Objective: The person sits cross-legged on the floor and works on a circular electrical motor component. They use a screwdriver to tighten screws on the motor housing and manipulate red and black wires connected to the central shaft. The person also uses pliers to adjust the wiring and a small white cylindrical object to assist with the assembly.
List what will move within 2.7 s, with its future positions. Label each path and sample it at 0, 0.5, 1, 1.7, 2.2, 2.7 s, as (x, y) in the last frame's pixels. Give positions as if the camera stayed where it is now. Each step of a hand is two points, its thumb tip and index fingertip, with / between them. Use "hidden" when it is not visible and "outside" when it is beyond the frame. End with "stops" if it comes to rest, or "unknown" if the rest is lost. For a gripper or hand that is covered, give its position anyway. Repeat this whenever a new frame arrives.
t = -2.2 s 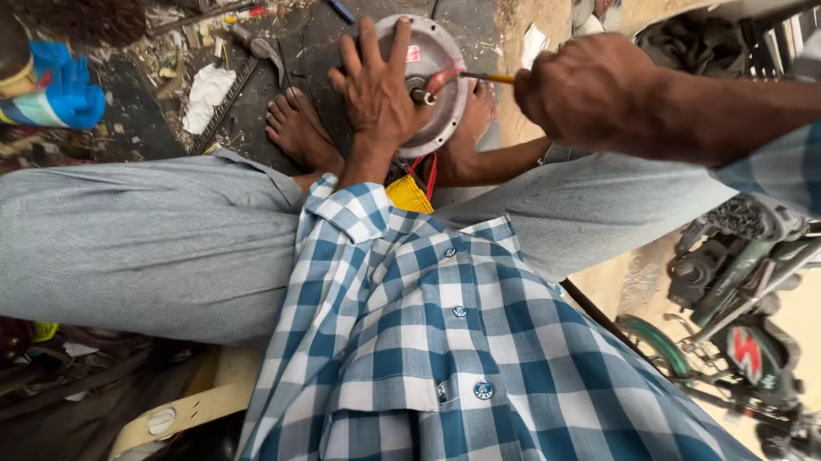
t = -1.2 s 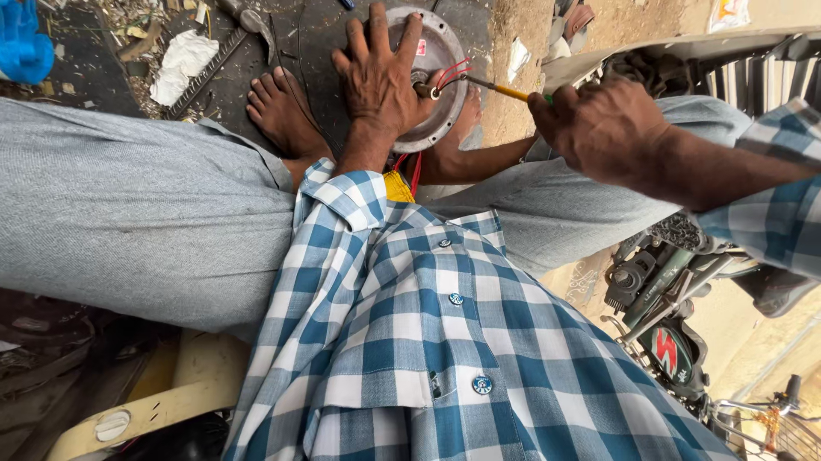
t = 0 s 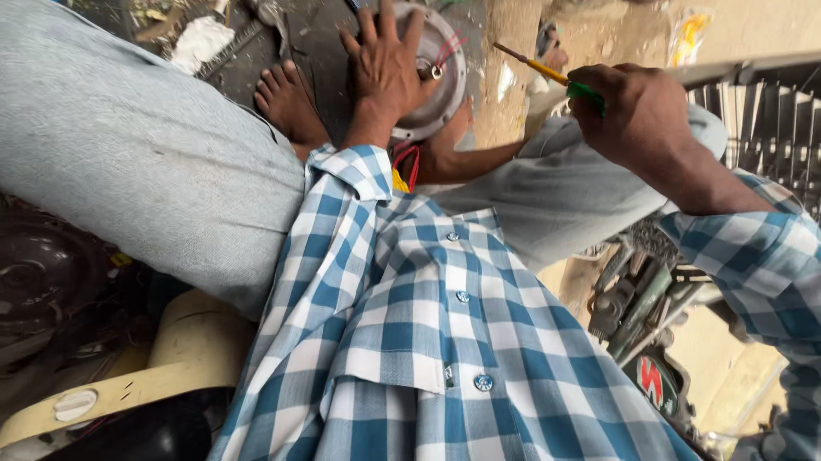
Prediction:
green-handled screwdriver with yellow shaft: (562, 79) (522, 114) (519, 111) (515, 108) (509, 109) (503, 104)
left hand: (437, 78)/(413, 3) (434, 59)/(408, 1) (434, 59)/(410, 7) (432, 63)/(407, 13) (430, 56)/(404, 19) (425, 88)/(415, 20)
right hand: (577, 100)/(572, 93) (538, 134)/(532, 119) (537, 129)/(527, 113) (538, 135)/(525, 115) (527, 137)/(528, 117) (514, 133)/(525, 107)

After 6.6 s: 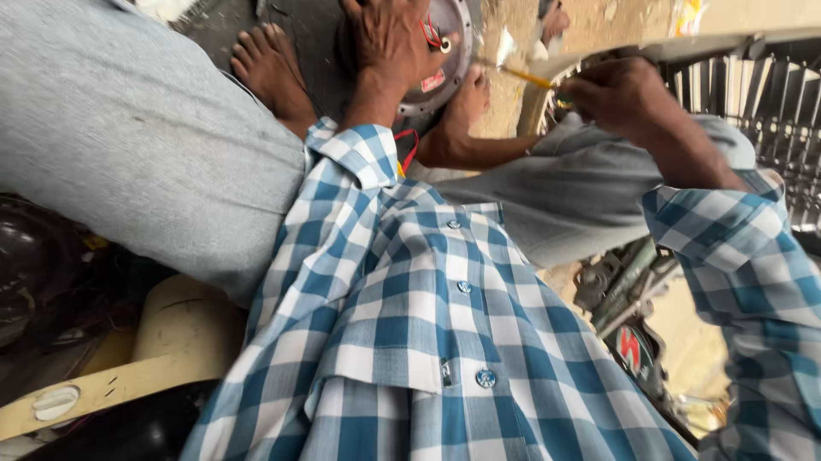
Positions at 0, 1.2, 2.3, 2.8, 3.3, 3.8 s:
round maroon fan motor with red wires: (421, 46) (405, 29) (407, 38) (410, 33) (419, 25) (390, 39)
left hand: (454, 48)/outside (405, 38)/outside (387, 3)/outside (446, 27)/outside outside outside
right hand: (572, 86)/(570, 90) (434, 38)/(456, 13) (447, 40)/(453, 19) (452, 33)/(457, 15) (467, 16)/(477, 1) (405, 4)/(406, 7)

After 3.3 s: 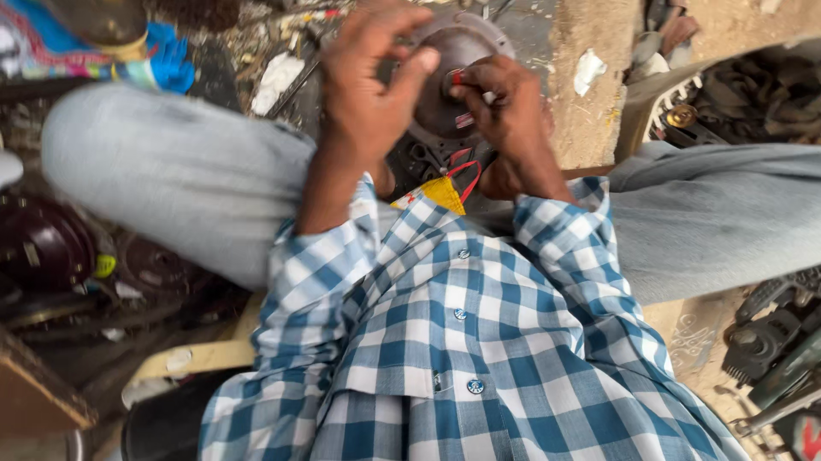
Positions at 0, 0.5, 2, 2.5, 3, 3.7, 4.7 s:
round maroon fan motor with red wires: (454, 78) (436, 90) stops
small yellow tester screwdriver: hidden hidden hidden outside outside outside (537, 48)
small metal bracket with white connector: outside outside outside outside outside outside (478, 49)
left hand: (422, 58)/(416, 23) (331, 79)/(320, 60) outside outside outside outside (484, 49)/(484, 14)
right hand: (455, 87)/(462, 73) (417, 77)/(420, 79) unknown

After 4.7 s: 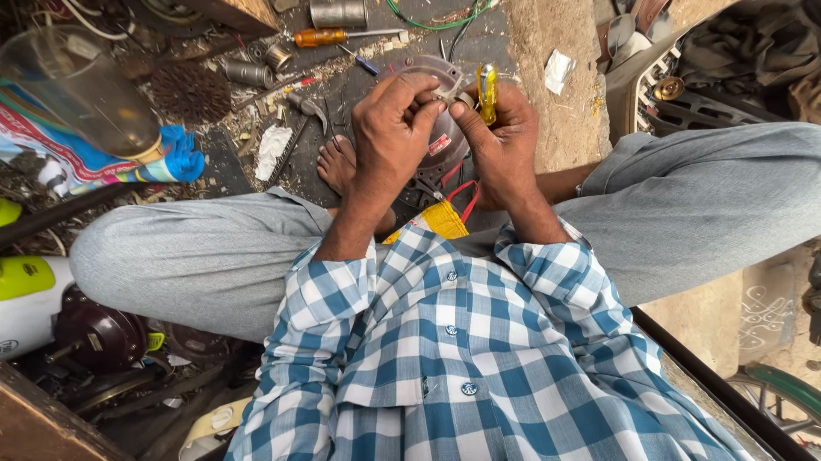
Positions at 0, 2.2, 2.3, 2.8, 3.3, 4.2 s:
round maroon fan motor with red wires: (434, 125) hidden hidden hidden (450, 155) (451, 152)
small yellow tester screwdriver: (488, 95) (439, 154) (410, 166) (400, 176) (392, 185) hidden
left hand: (440, 107)/(431, 81) (430, 170)/(418, 166) (398, 172)/(392, 176) unknown
right hand: (456, 113)/(464, 103) (436, 161)/(446, 145) (433, 156)/(442, 145) unknown

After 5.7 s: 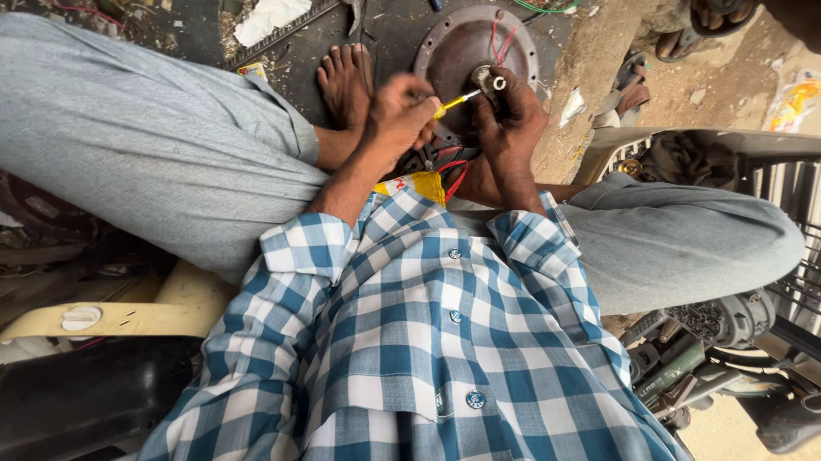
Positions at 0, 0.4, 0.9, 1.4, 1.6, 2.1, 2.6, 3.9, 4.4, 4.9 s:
left hand: (433, 98)/(430, 90) (435, 99)/(431, 93) (450, 113)/(443, 100) (446, 112)/(443, 100) (442, 109)/(443, 108) (443, 116)/(440, 106) (443, 116)/(442, 112) stops

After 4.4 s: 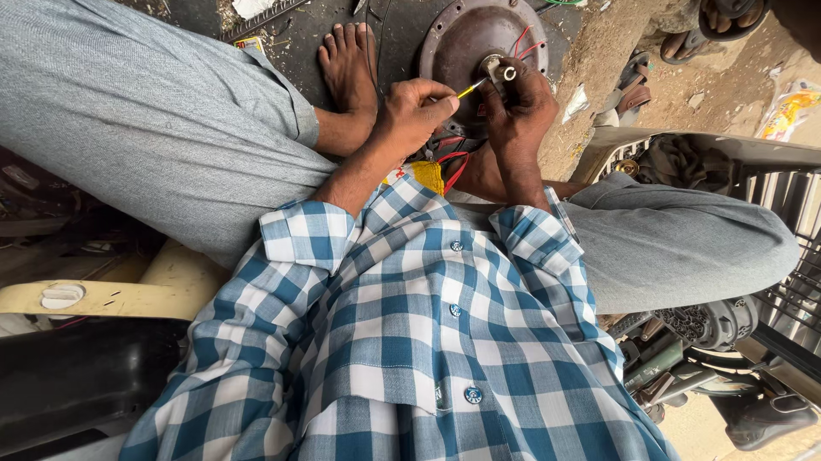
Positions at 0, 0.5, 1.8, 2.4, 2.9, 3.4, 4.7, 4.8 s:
round maroon fan motor with red wires: (484, 56) (486, 61) (487, 62) (496, 52) (505, 19) (504, 34) (505, 42) (512, 39)
small yellow tester screwdriver: (459, 95) (460, 98) (466, 88) (475, 83) (459, 45) (443, 62) (429, 40) (420, 35)
small metal bracket with white connector: (495, 72) (497, 74) (500, 69) (503, 66) (500, 18) (497, 39) (499, 47) (505, 46)
left hand: (456, 102)/(454, 97) (457, 106)/(456, 98) (458, 99)/(461, 86) (458, 98)/(463, 82) (440, 56)/(446, 41) (439, 60)/(451, 56) (432, 60)/(438, 25) (421, 50)/(428, 13)
right hand: (488, 83)/(502, 62) (490, 83)/(503, 63) (489, 82)/(506, 62) (495, 80)/(512, 59) (488, 36)/(504, 27) (489, 52)/(510, 29) (494, 64)/(523, 19) (493, 62)/(544, 17)

